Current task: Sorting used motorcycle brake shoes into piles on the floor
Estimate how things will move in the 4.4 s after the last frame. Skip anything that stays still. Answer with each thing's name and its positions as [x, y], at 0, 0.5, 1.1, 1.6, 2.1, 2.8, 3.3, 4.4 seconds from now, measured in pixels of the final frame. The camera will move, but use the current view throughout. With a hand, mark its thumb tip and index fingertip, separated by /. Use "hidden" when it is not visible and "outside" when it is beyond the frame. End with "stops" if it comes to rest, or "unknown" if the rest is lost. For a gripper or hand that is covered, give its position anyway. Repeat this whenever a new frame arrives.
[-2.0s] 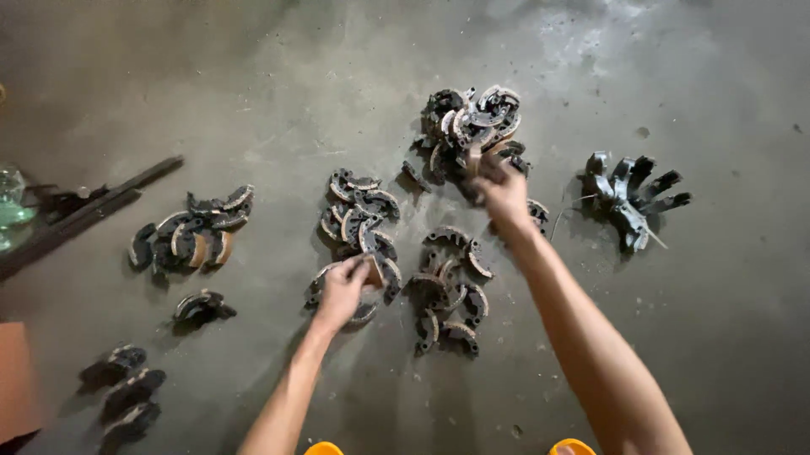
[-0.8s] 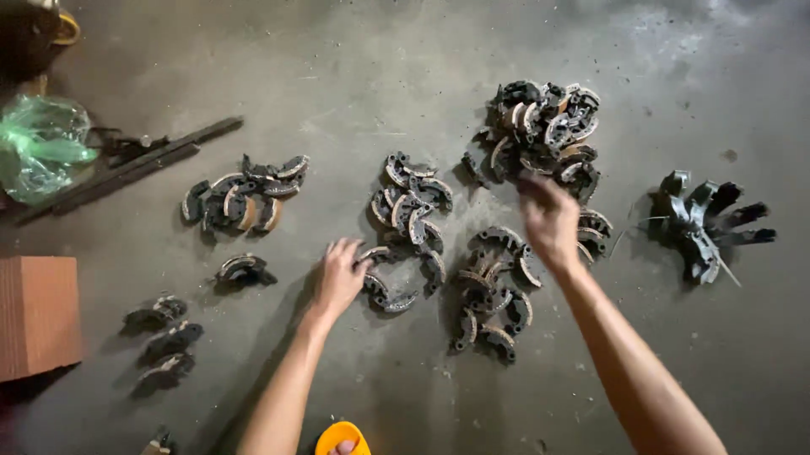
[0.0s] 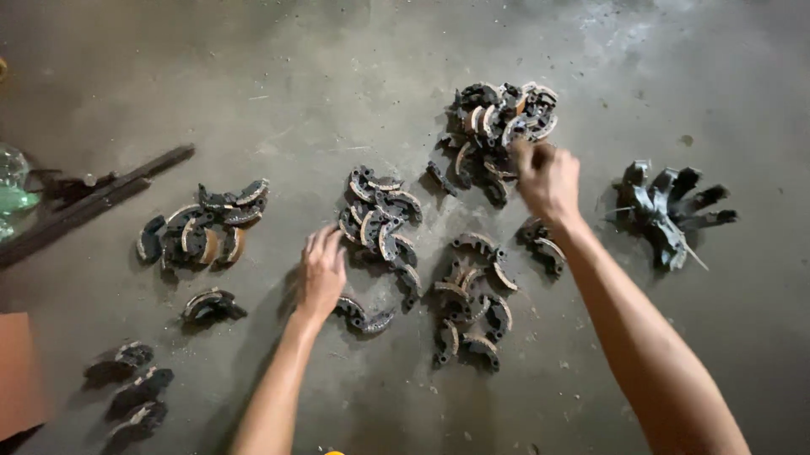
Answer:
dark curved brake shoe: [370, 229] [359, 233] [385, 251] [524, 154] hidden hidden hidden hidden
dark curved brake shoe: hidden hidden hidden [350, 252] [366, 234] [475, 214] [488, 132] hidden
dark curved brake shoe: hidden hidden hidden hidden hidden [380, 246] [380, 176] [486, 135]
left hand: [341, 245]/[343, 231] [365, 236]/[361, 229] [373, 259]/[367, 249] [358, 256]/[359, 248] [385, 239]/[373, 229] [395, 258]/[389, 243] [389, 180]/[386, 172] [371, 221]/[371, 215]
right hand: [509, 154]/[517, 170] [435, 225]/[434, 212] [417, 259]/[419, 231] [510, 170]/[527, 177] [411, 208]/[413, 198] [458, 228]/[468, 222] [470, 173]/[470, 156] [498, 150]/[499, 147]

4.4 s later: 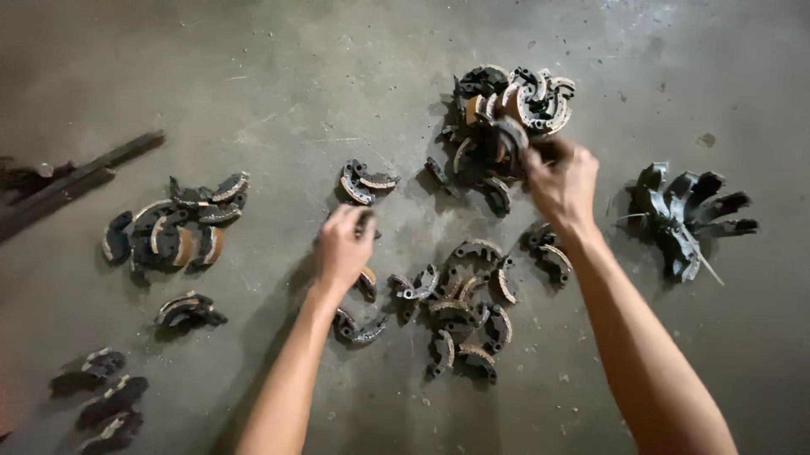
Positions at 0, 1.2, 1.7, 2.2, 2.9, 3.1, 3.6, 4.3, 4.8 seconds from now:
grey curved brake shoe: [352, 183] [352, 183] [352, 183] [433, 174] hidden hidden hidden hidden hidden
dark curved brake shoe: hidden [344, 224] [343, 221] [388, 189] hidden hidden hidden hidden hidden
brake shoe with brown lining: [366, 282] [366, 282] [366, 282] [366, 282] [366, 282] [380, 280] [477, 249] [496, 236] hidden
left hand: [374, 223]/[374, 216] [342, 229]/[329, 226] [359, 234]/[339, 231] [392, 197]/[386, 201] [332, 272]/[341, 251] [364, 277]/[378, 257] [418, 265]/[414, 240] [352, 307]/[350, 285] [358, 323]/[350, 309]
right hand: [522, 156]/[523, 151] [404, 225]/[403, 213] [398, 200]/[399, 173] [424, 200]/[436, 183] [453, 265]/[452, 251] [449, 277]/[448, 261] [463, 255]/[468, 246] [488, 249]/[486, 229] [500, 235]/[499, 216]

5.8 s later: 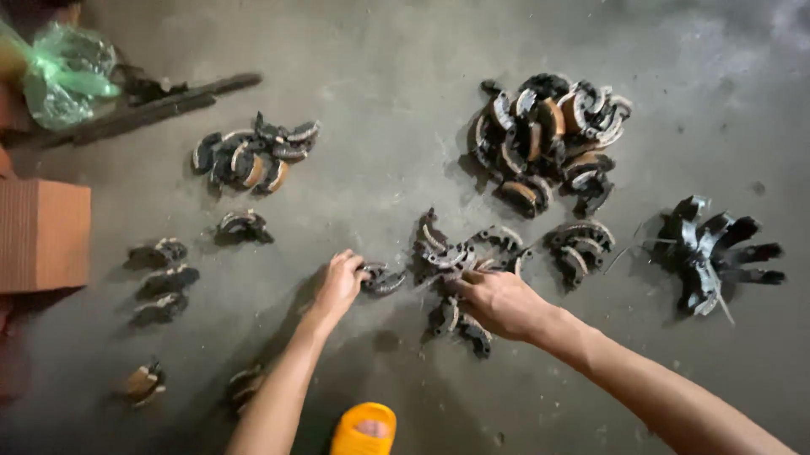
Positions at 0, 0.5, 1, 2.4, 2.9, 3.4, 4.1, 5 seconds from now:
stacked pair of dark brake shoes: [243, 226] [243, 226] [238, 226] [328, 160] stops
worn grey brake shoe: [387, 283] [387, 283] [387, 283] [385, 266] [356, 253] [353, 253] [353, 253] hidden
worn grey brake shoe: [371, 272] [355, 267] [330, 269] [316, 251] [314, 256] [428, 238] [430, 259] hidden
left hand: [370, 277]/[363, 276] [358, 273]/[356, 263] [233, 241]/[224, 207] [333, 262]/[331, 251] [303, 270]/[309, 261] [446, 247]/[448, 227] [438, 281]/[436, 265] [350, 271]/[344, 251]
right hand: [462, 301]/[457, 291] [402, 277]/[400, 264] [356, 303]/[356, 282] [366, 280]/[380, 280] [357, 260]/[363, 247] [556, 233]/[560, 221] [455, 264]/[462, 259] [392, 226]/[390, 219]

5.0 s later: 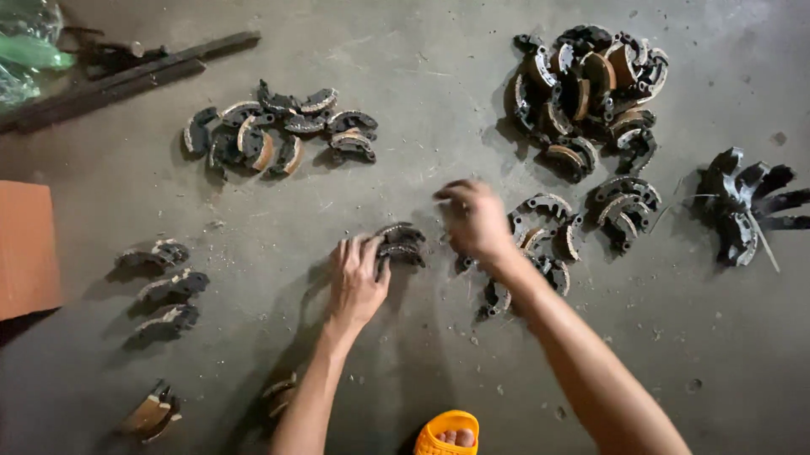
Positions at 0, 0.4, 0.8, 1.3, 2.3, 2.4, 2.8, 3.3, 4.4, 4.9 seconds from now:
black brake shoe with pale rim: [400, 253] [400, 253] [400, 253] [400, 253] [402, 252] [405, 254] hidden hidden hidden [413, 267]
black brake shoe with pale rim: [469, 205] [469, 205] [478, 190] [403, 208] [394, 214] [399, 216] [389, 222] stops
black brake shoe with pale rim: hidden hidden hidden hidden [441, 243] [441, 243] [444, 250] [458, 260] stops
black brake shoe with pale rim: hidden hidden hidden hidden hidden [523, 252] [456, 226] [459, 242] stops
black brake shoe with pale rim: hidden hidden hidden hidden [551, 205] [551, 205] [551, 205] [549, 188] [449, 225] [449, 225]
left hand: [391, 262]/[383, 240] [398, 260]/[396, 226] [390, 274]/[376, 237] [391, 218]/[393, 189] [401, 258]/[389, 212] [407, 261]/[393, 214] [444, 267]/[432, 220] [443, 258]/[431, 229] [450, 266]/[442, 215] [515, 316]/[496, 276]
right hand: [440, 208]/[435, 200] [502, 216]/[504, 208] [460, 202]/[484, 182] [426, 211]/[417, 184] [529, 261]/[509, 233] [536, 267]/[512, 243] [450, 232]/[443, 224] [528, 205]/[540, 186] [495, 201]/[499, 190] [537, 243]/[525, 231]

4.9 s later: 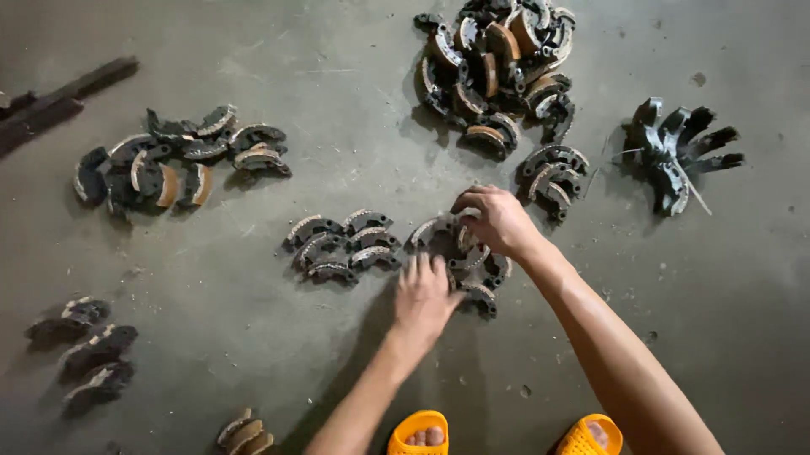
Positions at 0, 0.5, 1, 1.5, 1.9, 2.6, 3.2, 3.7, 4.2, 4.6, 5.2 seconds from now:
brake shoe with brown lining: [470, 217] [490, 174] [501, 52] stops
black brake shoe with pale rim: hidden [414, 288] [412, 230] [433, 237] stops
black brake shoe with pale rim: hidden hidden [449, 203] [440, 190] [426, 219] stops
black brake shoe with pale rim: hidden hidden hidden hidden [510, 174] [422, 197] [415, 199] stops
black brake shoe with pale rim: hidden hidden hidden hidden hidden [394, 266] [376, 241] [368, 216] [361, 193] stops
black brake shoe with pale rim: [477, 298] [477, 298] [477, 298] [477, 298] [477, 298] [477, 298] [477, 298] [477, 298] [477, 298] [486, 298] [314, 192]
left hand: [461, 297]/[438, 261] [423, 298]/[422, 272] [428, 233]/[426, 216] [422, 251]/[416, 233] [439, 253]/[431, 234] [377, 258]/[388, 267] [359, 238]/[368, 239] [326, 241]/[326, 227] [359, 250]/[361, 242] [474, 301]/[482, 286] [316, 204]/[306, 194]
right hand: [467, 222]/[454, 213] [495, 194]/[501, 168] [441, 214]/[446, 181] [445, 196]/[443, 184] [497, 194]/[501, 178] [428, 189]/[444, 190] [388, 252]/[379, 228] [384, 179]/[385, 163] [382, 182]/[366, 173] [513, 230]/[517, 234] [484, 228]/[491, 214]

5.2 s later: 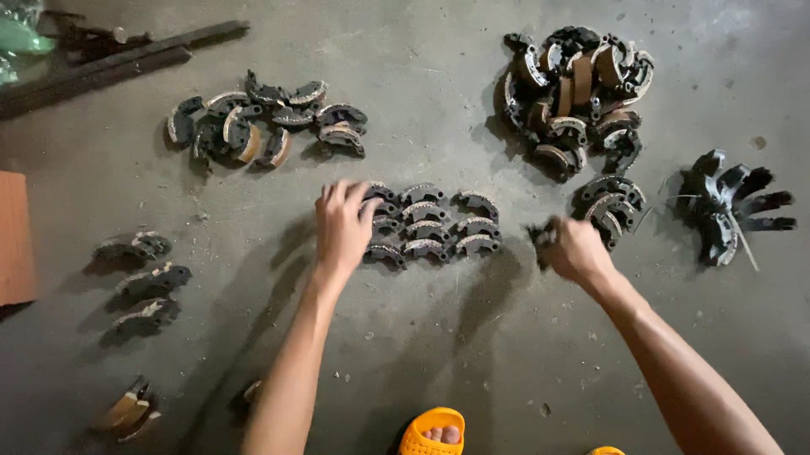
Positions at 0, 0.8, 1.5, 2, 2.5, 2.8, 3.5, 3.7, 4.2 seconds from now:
black brake shoe with pale rim: [424, 211] [424, 211] [411, 222] hidden hidden hidden hidden hidden hidden
black brake shoe with pale rim: [421, 193] [421, 193] [421, 193] [406, 202] [398, 190] [410, 173] [253, 196] [149, 194] [85, 212]
black brake shoe with pale rim: [376, 192] [358, 190] stops
bunch of brown-lined brake shoes: [130, 409] [130, 409] [130, 409] [130, 409] [130, 409] [130, 409] [130, 409] [129, 409] [113, 412]
left hand: [377, 203]/[370, 192] [371, 270]/[372, 254] [372, 278]/[374, 260] [361, 286]/[355, 266] [340, 294]/[334, 274] [209, 374]/[200, 364] [223, 431]/[200, 414] [233, 420]/[210, 410] [259, 415]/[239, 404]
right hand: [532, 253]/[540, 241] [481, 257]/[475, 244] [429, 230]/[426, 210] [428, 220]/[423, 192] [414, 201]/[406, 185] [422, 198]/[419, 174] [265, 207]/[259, 190] [168, 198]/[164, 184] [97, 220]/[96, 187]

